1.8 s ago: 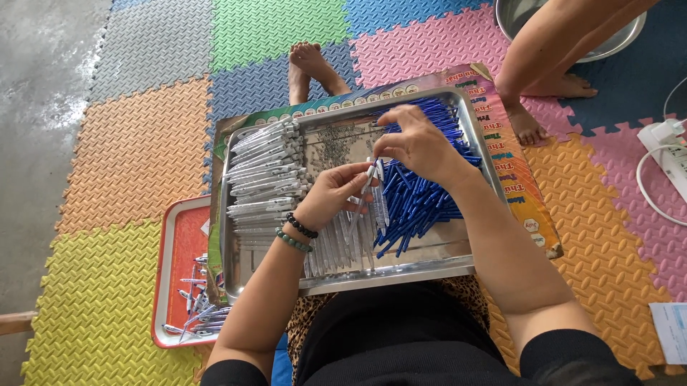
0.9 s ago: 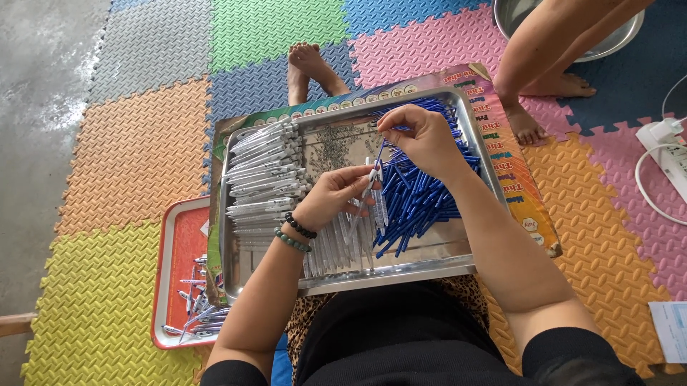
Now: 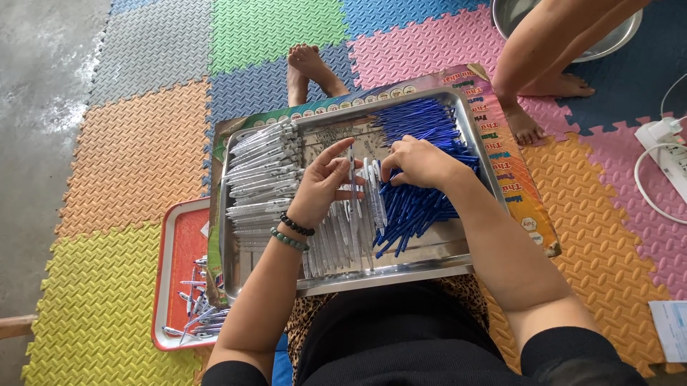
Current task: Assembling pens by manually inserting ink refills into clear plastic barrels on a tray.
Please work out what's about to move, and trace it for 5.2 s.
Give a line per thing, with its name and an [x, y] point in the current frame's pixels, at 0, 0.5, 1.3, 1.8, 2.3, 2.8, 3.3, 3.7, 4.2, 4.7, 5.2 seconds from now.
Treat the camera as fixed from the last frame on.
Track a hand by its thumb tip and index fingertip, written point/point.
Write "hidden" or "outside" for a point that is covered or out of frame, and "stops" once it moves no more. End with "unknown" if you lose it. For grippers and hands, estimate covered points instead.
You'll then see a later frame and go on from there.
clear pen barrel with white clip: [352, 177] [350, 174] [357, 183] [327, 181] [348, 179] [342, 175] [345, 179] [347, 179] [344, 176] [347, 181] [362, 191]
thin blue ink refill: [352, 167] [350, 168] [383, 140] [402, 119] hidden hidden hidden hidden hidden hidden [414, 144]
blue plastic pen plunger: hidden [380, 141] [411, 116] [433, 99] [435, 95] hidden hidden hidden hidden hidden [441, 101]
left hand: [346, 159]/[349, 139] [343, 156]/[344, 134] [358, 172]/[362, 156] [334, 158]/[341, 157] [343, 161]/[347, 151] [337, 157]/[342, 147] [343, 162]/[348, 150] [344, 162]/[349, 154] [341, 159]/[347, 152] [347, 165]/[355, 158] [360, 177]/[369, 161]
right hand: [395, 183]/[389, 181] [387, 145]/[381, 141] [408, 105]/[407, 112] [420, 93]/[423, 97] [423, 87]/[424, 94] [370, 151]/[380, 147] [373, 147]/[371, 146] [370, 144]/[370, 144] [367, 145]/[366, 142] [366, 152]/[366, 150] [436, 82]/[412, 93]

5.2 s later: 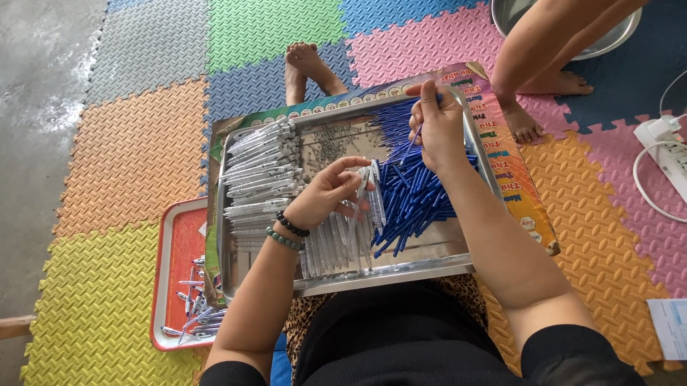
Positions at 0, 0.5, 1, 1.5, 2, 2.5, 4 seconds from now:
thin blue ink refill: [412, 143] [398, 146] [383, 162] hidden hidden hidden hidden
blue plastic pen plunger: [439, 100] [428, 105] [403, 120] [386, 141] [374, 134] [388, 139] [362, 158]
left hand: [358, 176]/[367, 160] [363, 183]/[372, 165] [364, 185]/[373, 175] [349, 166]/[351, 139] [349, 166]/[356, 155] [349, 167]/[356, 157] [355, 172]/[361, 165]
right hand: [434, 80]/[409, 92] [421, 88]/[398, 95] [391, 105]/[374, 113] [381, 123]/[374, 123] [373, 129]/[371, 113] [369, 141]/[362, 131] [363, 148]/[361, 149]

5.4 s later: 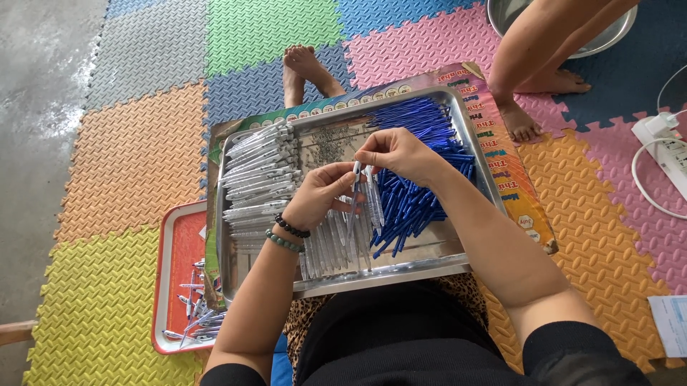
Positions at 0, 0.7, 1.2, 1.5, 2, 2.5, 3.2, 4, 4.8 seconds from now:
clear pen barrel with white clip: [355, 186] [154, 226] hidden hidden hidden hidden hidden hidden hidden
left hand: [350, 172]/[359, 165] [136, 205]/[116, 183] [173, 282]/[160, 284] [208, 214]/[199, 200] [334, 189]/[322, 182] [339, 167]/[339, 157] [348, 172]/[350, 157] [343, 171]/[342, 152] [344, 172]/[342, 153]
right hand: [358, 157]/[361, 159] [362, 148]/[364, 145] [362, 150]/[362, 148] [372, 142]/[364, 138] [378, 139]/[369, 130] [357, 144]/[360, 134] [354, 157]/[353, 152] [413, 148]/[414, 145] [376, 137]/[368, 137]

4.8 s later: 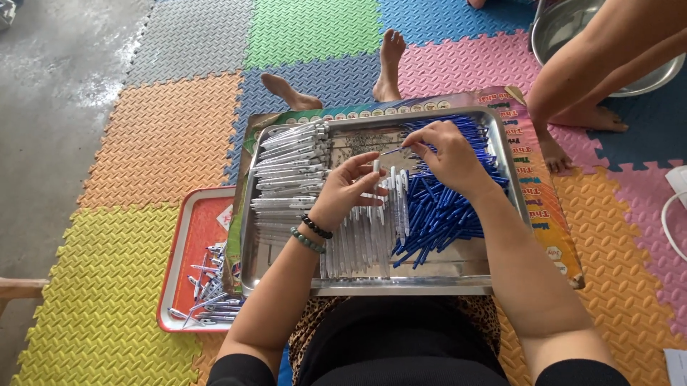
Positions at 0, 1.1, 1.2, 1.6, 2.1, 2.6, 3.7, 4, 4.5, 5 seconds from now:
clear pen barrel with white clip: [376, 180] [383, 188] [381, 188] [376, 183] [383, 188] stops
thin blue ink refill: [399, 149] [393, 166] [383, 185] hidden hidden hidden hidden hidden hidden hidden
blue plastic pen plunger: hidden hidden hidden hidden [401, 150] [396, 156] [394, 163] [395, 162] [391, 170] [388, 178]
left hand: [375, 173]/[375, 154] [382, 183]/[387, 167] [380, 182]/[384, 162] [375, 173]/[378, 151] [382, 181]/[387, 170] stops
right hand: [412, 143]/[405, 142] [397, 160]/[391, 161] [392, 162]/[382, 160] [418, 187]/[425, 187] [406, 145]/[405, 129] [399, 148]/[401, 137] [397, 149]/[396, 142] [397, 148]/[394, 144] [394, 158]/[395, 158] [390, 165]/[392, 165]

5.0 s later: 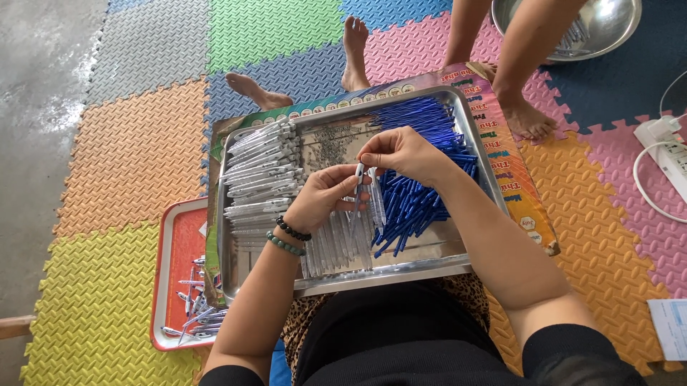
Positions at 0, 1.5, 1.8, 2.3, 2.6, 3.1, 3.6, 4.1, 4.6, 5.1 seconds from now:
clear pen barrel with white clip: hidden hidden hidden [349, 200] [360, 172] [364, 179] [358, 176] [347, 173] [361, 178] [366, 183]
thin blue ink refill: hidden hidden hidden hidden hidden hidden hidden hidden [387, 141] [373, 161]
left hand: [354, 176]/[362, 167] [149, 267]/[120, 268] [282, 187]/[286, 168] [354, 208]/[344, 196] [368, 160]/[362, 152] [364, 167]/[361, 158] [356, 160]/[351, 147] [345, 164]/[345, 143] [363, 175]/[359, 154] [367, 181]/[366, 163]
right hand: [360, 159]/[362, 159] [382, 132]/[376, 124] [381, 135]/[377, 130] [376, 134]/[374, 128] [367, 143]/[370, 133] [360, 151]/[366, 144] [374, 146]/[369, 144] [422, 145]/[422, 142] [383, 141]/[383, 137] [370, 158]/[371, 154]

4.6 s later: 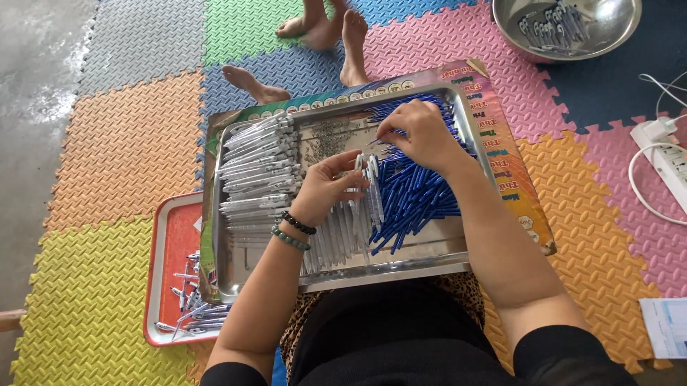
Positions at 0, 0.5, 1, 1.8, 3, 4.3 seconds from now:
thin blue ink refill: [384, 138] [369, 158] [362, 175] hidden hidden hidden
left hand: [359, 173]/[356, 151] [364, 178]/[363, 160] [363, 176]/[362, 152] [352, 163]/[349, 142] [368, 184]/[371, 161] [363, 175]/[365, 162]
right hand: [380, 138]/[380, 134] [366, 156]/[368, 152] [370, 147]/[352, 131] [404, 146]/[409, 145] [383, 140]/[382, 136] [373, 138]/[374, 133]

